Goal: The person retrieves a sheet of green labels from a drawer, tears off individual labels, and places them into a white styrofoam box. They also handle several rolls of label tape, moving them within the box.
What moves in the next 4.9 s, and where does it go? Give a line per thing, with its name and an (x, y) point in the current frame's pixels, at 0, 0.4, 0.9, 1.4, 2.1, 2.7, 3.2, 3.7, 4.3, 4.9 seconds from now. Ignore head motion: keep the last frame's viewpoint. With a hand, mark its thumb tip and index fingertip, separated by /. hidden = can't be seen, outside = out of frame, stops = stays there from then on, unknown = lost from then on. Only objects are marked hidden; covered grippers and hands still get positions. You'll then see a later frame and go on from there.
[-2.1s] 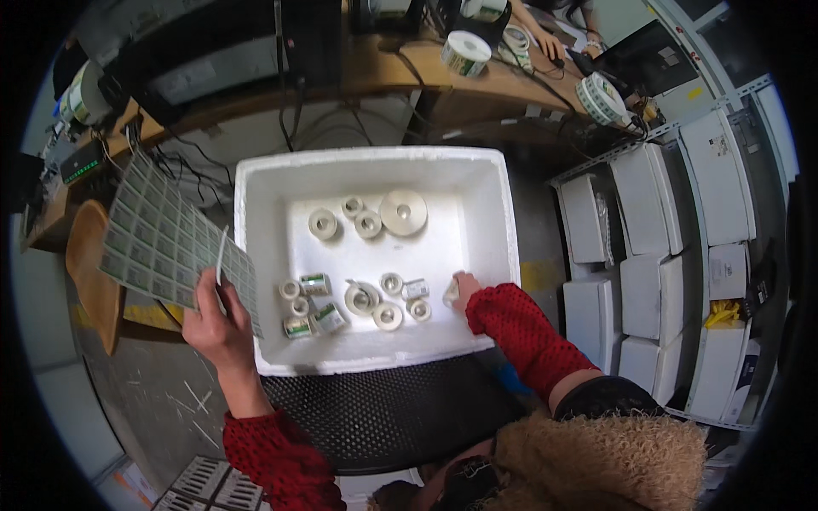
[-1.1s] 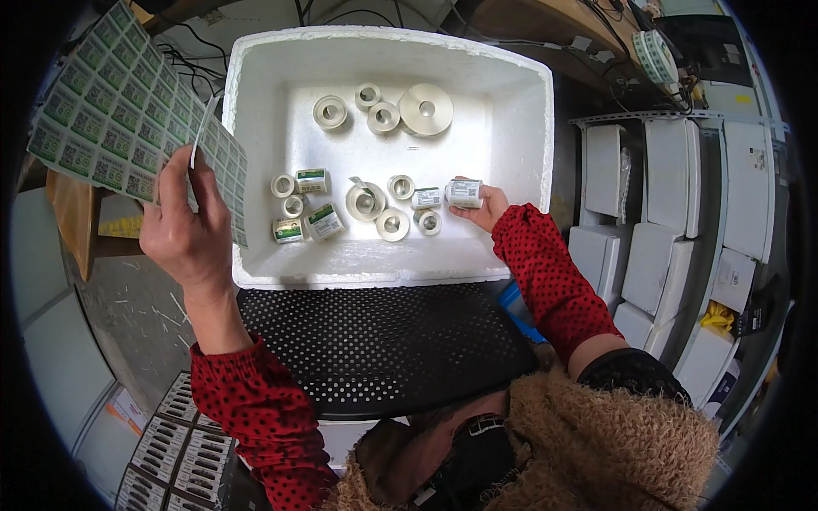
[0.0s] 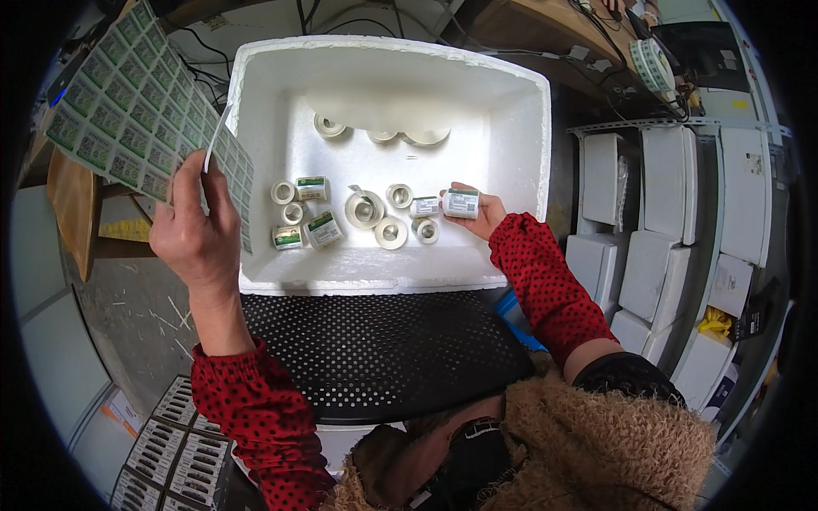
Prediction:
green label sheets: (147, 121) (101, 151) (85, 185) (89, 183) (257, 199) (224, 189) (202, 201) (174, 206) (180, 210) (236, 180)
small label roll: (461, 203) (455, 210) (446, 235) (446, 235) (446, 235) (446, 235) (446, 235) (446, 235) hidden hidden
thick green label roll: (330, 124) (330, 124) (330, 124) (330, 124) hidden hidden hidden hidden (329, 119) (329, 100)
left hand: (207, 166)/(201, 153) (168, 176)/(158, 167) (140, 192)/(134, 187) (148, 193)/(140, 181) (174, 182)/(181, 178) (163, 164)/(163, 163) (135, 177)/(136, 173) (120, 189)/(116, 194) (136, 198)/(133, 180) (193, 172)/(190, 158)
right hand: (469, 195)/(452, 184) (469, 207)/(456, 193) (446, 192)/(441, 181) (346, 213)/(346, 198) (296, 45)/(249, 94) (181, 118)/(193, 108) (161, 150)/(168, 142) (347, 77)/(351, 82) (342, 129)/(337, 118) (360, 116)/(353, 105)

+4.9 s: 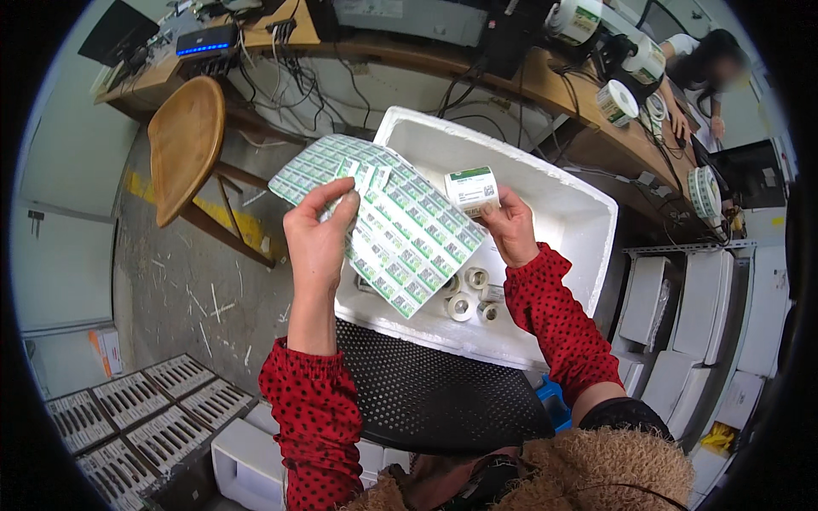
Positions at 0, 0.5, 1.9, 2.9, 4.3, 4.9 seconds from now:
green label sheets: (386, 220) (396, 215) (422, 264) (410, 227) (443, 242) (449, 256)
thick green label roll: (473, 189) (484, 186) (434, 219) (370, 199) (406, 205) (397, 205)
green and white label roll: hidden hidden hidden (472, 180) (482, 211) (454, 225)
left hand: (354, 198)/(351, 185) (377, 206)/(383, 194) (440, 225)/(426, 209) (373, 201)/(357, 192) (404, 206)/(402, 198) (392, 202)/(404, 187)
right hand: (483, 206)/(479, 195) (494, 208)/(496, 191) (443, 254)/(436, 226) (477, 186)/(479, 170) (488, 235)/(489, 183) (458, 249)/(442, 203)

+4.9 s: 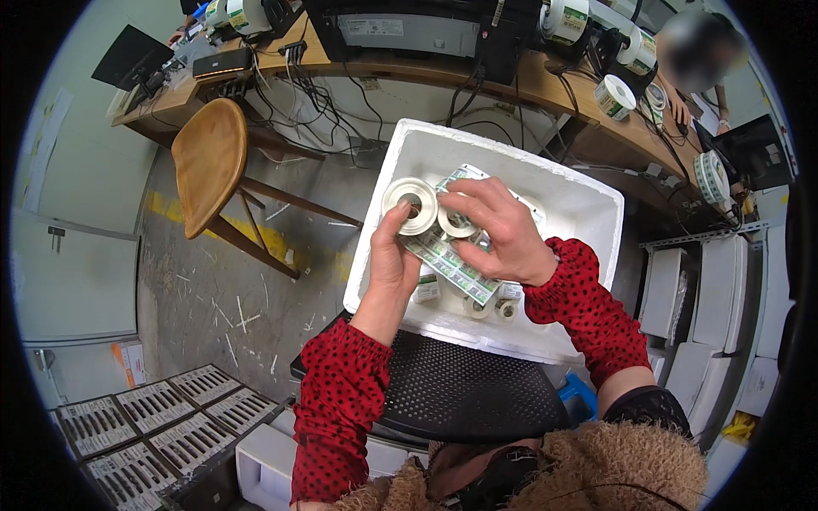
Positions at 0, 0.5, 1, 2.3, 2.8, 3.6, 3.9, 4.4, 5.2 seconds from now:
green label sheets: (460, 249) (444, 237) (419, 223) (454, 199) (476, 195) (448, 197) (414, 192) stops
thick green label roll: (410, 206) (400, 202) (355, 191) (392, 199) (393, 207) (359, 197) (324, 204) stops
green and white label roll: (459, 217) (474, 223) hidden (473, 237) (425, 240) (390, 249) (356, 251) (357, 244) (354, 242)
green and white label roll: (491, 219) (491, 219) (491, 219) hidden hidden hidden hidden (494, 226) (531, 238)
left hand: (405, 203)/(415, 190) (389, 197)/(399, 185) (344, 187)/(351, 175) (383, 196)/(394, 188) (380, 210)/(410, 197) (347, 221)/(367, 201) (299, 215)/(318, 196) (300, 212)/(318, 193) (305, 209)/(326, 189)
right hand: (466, 241)/(448, 199) (473, 195)/(466, 175) (495, 286)/(500, 272) (467, 260)/(485, 212) (426, 269)/(422, 222) (545, 238)/(550, 205) (496, 236)/(489, 208) (491, 243)/(493, 213) (546, 232)/(525, 224)

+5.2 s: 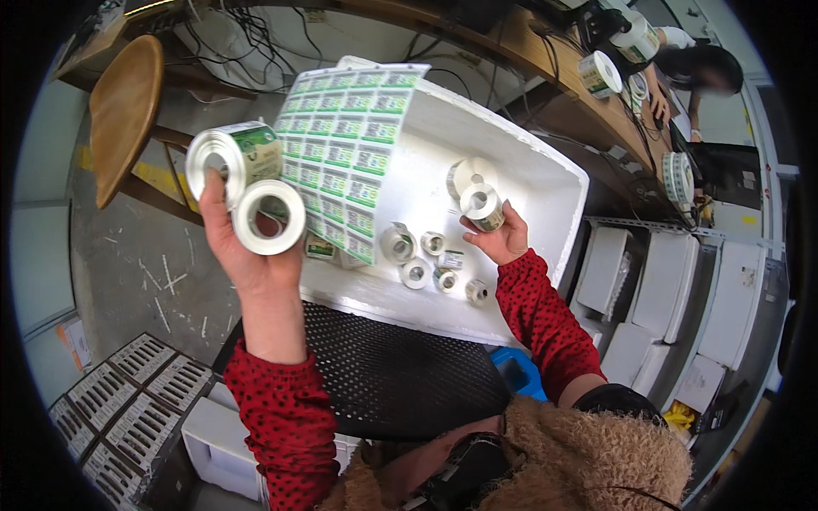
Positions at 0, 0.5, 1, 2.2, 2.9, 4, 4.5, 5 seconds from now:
green label sheets: (343, 151) (339, 149) (331, 145) (344, 152) (355, 160) (365, 170) (362, 172) (367, 182)
thick green label roll: (233, 161) (237, 160) (236, 159) (238, 160) (242, 160) (246, 162) (242, 166) (245, 175)
green and white label roll: (270, 217) (264, 212) (259, 213) (265, 215) (274, 219) (280, 232) (279, 229) (296, 236)
green and white label roll: (482, 207) (473, 213) (474, 210) (483, 183) (485, 187) (464, 197) (484, 215) (550, 397)
large white label roll: (470, 180) (470, 180) (470, 180) (470, 180) (470, 180) (462, 175) (464, 210) (489, 426)
left hand: (206, 176)/(236, 145) (209, 172)/(241, 148) (210, 170)/(238, 148) (209, 171)/(238, 147) (212, 174)/(244, 144) (218, 173)/(244, 142) (216, 176)/(244, 148) (226, 184)/(256, 151)
right hand: (501, 204)/(478, 191) (489, 202)/(476, 199) (473, 221)/(485, 196) (479, 181)/(491, 167) (507, 170)/(504, 176) (467, 180)/(479, 163) (472, 201)/(459, 194) (516, 382)/(495, 352)

